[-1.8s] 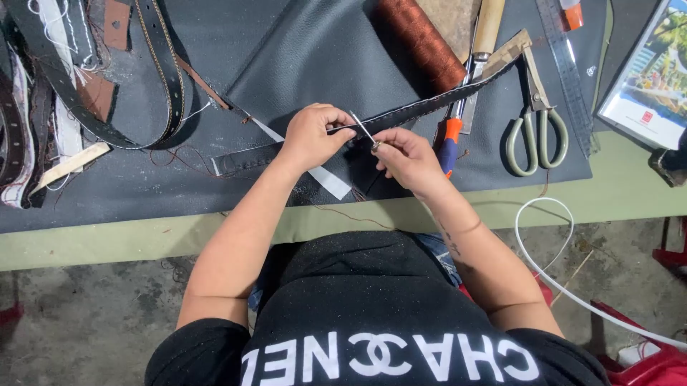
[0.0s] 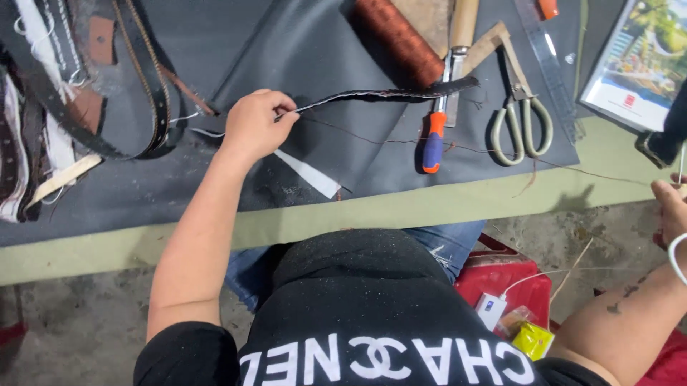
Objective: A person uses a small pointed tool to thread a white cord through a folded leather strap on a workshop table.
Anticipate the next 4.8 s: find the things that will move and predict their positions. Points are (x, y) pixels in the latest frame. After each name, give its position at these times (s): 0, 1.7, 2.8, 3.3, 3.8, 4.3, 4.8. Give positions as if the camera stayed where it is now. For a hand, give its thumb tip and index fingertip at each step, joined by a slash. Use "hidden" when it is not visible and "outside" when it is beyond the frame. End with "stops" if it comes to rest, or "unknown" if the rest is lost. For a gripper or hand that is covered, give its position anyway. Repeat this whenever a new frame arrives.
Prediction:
black leather strap with white lining: (322, 103) (357, 132) (357, 128) (352, 132) (355, 138) (360, 128) (311, 137)
small awl with wooden handle: (680, 184) (360, 137) (361, 136) (357, 139) (362, 145) (380, 128) (398, 144)
thin brown thread: (472, 149) (490, 181) stops
right hand: (651, 177)/(660, 168) (352, 137)/(354, 131) (351, 136)/(354, 130) (347, 139)/(350, 132) (350, 145)/(351, 135) (365, 135)/(369, 123) (390, 152)/(393, 138)

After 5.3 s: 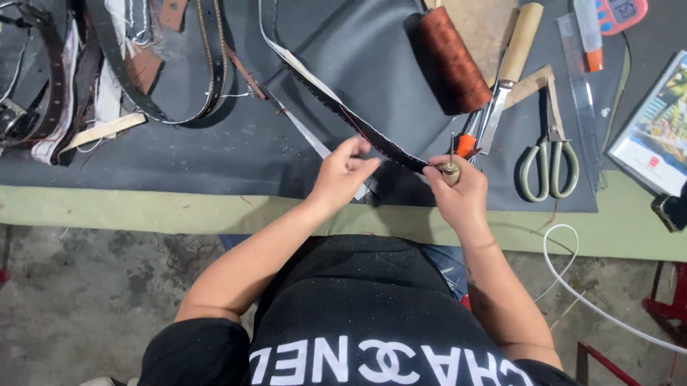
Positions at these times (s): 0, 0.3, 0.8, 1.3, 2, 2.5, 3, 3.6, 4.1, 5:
black leather strap with white lining: (343, 110) (353, 98) (443, 22) (380, 124) (377, 150) (377, 141) (370, 129) (359, 122) stops
small awl with wooden handle: (451, 169) (477, 166) (597, 175) (399, 193) (438, 162) (465, 155) (444, 148) (389, 166) stops
left hand: (375, 163)/(366, 149) (381, 159)/(391, 146) (280, 92)/(293, 80) (396, 144)/(377, 107) (341, 138)/(369, 144) (375, 149)/(378, 139) (370, 128)/(369, 129) (366, 126)/(367, 121) (368, 125)/(368, 123) (366, 131)/(369, 124)
right hand: (433, 167)/(433, 160) (451, 164)/(456, 155) (570, 165)/(571, 156) (381, 194)/(384, 180) (425, 164)/(422, 148) (451, 149)/(453, 145) (432, 144)/(433, 141) (391, 170)/(384, 157) stops

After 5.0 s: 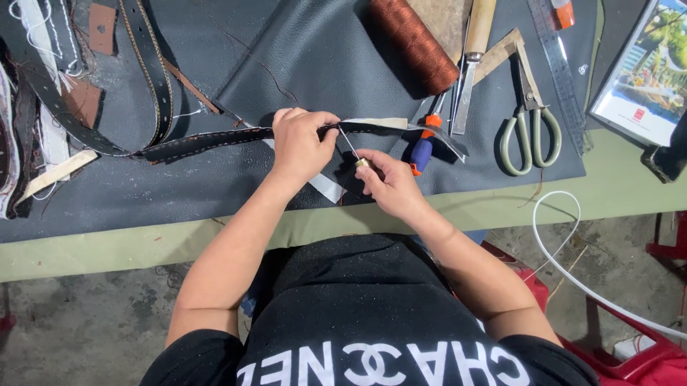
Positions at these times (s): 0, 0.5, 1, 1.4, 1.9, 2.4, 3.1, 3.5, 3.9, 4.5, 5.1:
small awl with wooden handle: (362, 164) (362, 162) (361, 162) (360, 160) (363, 157) (355, 155) (356, 158) (351, 151) (360, 152) stops
left hand: (333, 129)/(335, 122) (332, 130)/(337, 100) (333, 130)/(335, 124) (332, 127)/(337, 123) (330, 121)/(333, 124) (328, 122)/(331, 123) (329, 120)/(332, 120) (324, 120)/(321, 108) (327, 119)/(324, 115) (327, 118)/(326, 114) (327, 120)/(331, 111)
right hand: (362, 168)/(356, 154) (362, 165)/(357, 153) (362, 165)/(356, 152) (363, 165)/(354, 141) (363, 156)/(353, 135) (356, 159)/(346, 137) (355, 153)/(343, 132) (352, 157)/(345, 131) (357, 159)/(354, 135) stops

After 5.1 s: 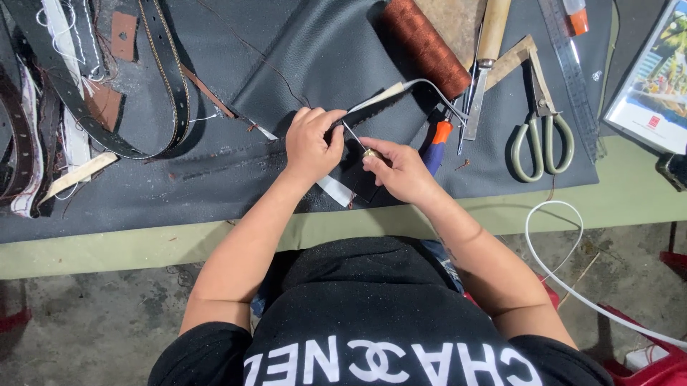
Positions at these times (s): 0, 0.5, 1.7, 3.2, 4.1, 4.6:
small awl with wooden handle: (368, 153) (359, 152) (365, 154) (361, 155) (366, 168) (373, 167)
left hand: (340, 124)/(343, 116) (337, 125)/(342, 117) (344, 126)/(344, 126) (345, 129)/(345, 128) (346, 132)/(352, 111) (347, 137)/(350, 120)

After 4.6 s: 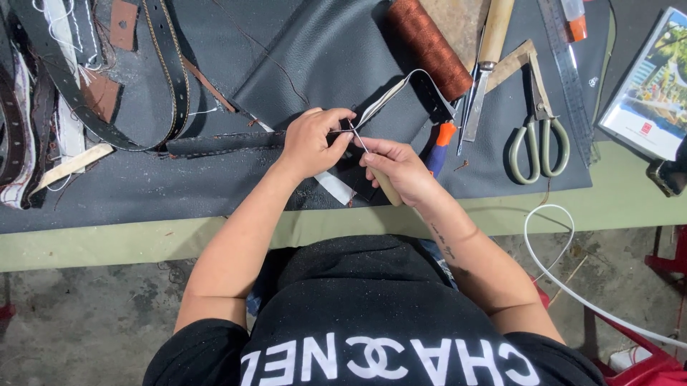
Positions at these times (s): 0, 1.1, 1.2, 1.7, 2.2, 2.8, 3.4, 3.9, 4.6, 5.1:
black leather strap with white lining: (335, 133) (333, 134) (333, 134) (336, 135) (336, 137) (339, 135) (326, 121) (328, 128) (327, 129) (328, 121)
small awl with wooden handle: (375, 165) (372, 164) (372, 165) (371, 164) (368, 173) (376, 163) (392, 208) (413, 188) (406, 175) (407, 164)
thin brown thread: (286, 75) (286, 75) (286, 75) (286, 75) (286, 75) (288, 79) (353, 140) (367, 138) (364, 120) (369, 119)
left hand: (350, 134)/(353, 117) (350, 141)/(351, 103) (350, 140)/(357, 110) (353, 137)/(350, 136) (351, 128)/(345, 143) (349, 128)/(344, 143) (337, 117)/(332, 133) (340, 123)/(337, 129) (341, 125)/(336, 129) (340, 124)/(342, 107)
right hand: (366, 158)/(357, 139) (364, 161)/(357, 143) (365, 161)/(358, 143) (365, 162)/(357, 145) (363, 164)/(356, 147) (371, 168)/(368, 143) (387, 198)/(377, 177) (407, 193)/(398, 177) (395, 171)/(384, 153) (397, 160)/(387, 140)

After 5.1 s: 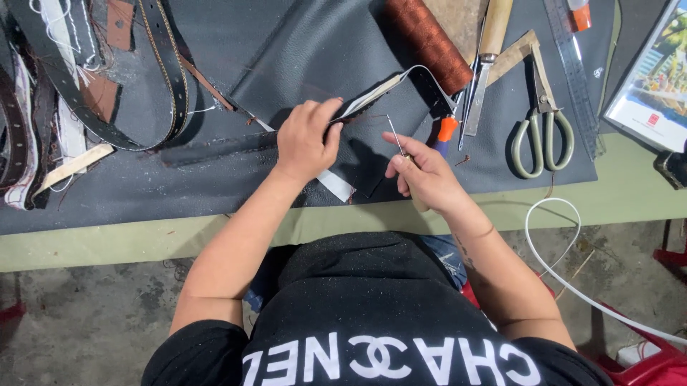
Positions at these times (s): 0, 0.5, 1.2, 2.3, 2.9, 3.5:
small awl with wooden handle: (407, 161) (379, 165) (391, 162) (385, 144) (377, 137) (446, 176)
thin brown thread: (367, 116) (354, 130) (365, 124) (354, 125) (344, 120) (398, 108)
left hand: (338, 121)/(339, 103) (356, 128)/(355, 117) (354, 130)/(363, 127) (358, 135)/(359, 140) (353, 142)/(354, 143) (342, 114)/(339, 116)
right hand: (396, 157)/(386, 136) (371, 170)/(362, 146) (382, 165)/(377, 146) (361, 122)/(361, 127) (348, 116)/(348, 120) (467, 123)/(437, 145)

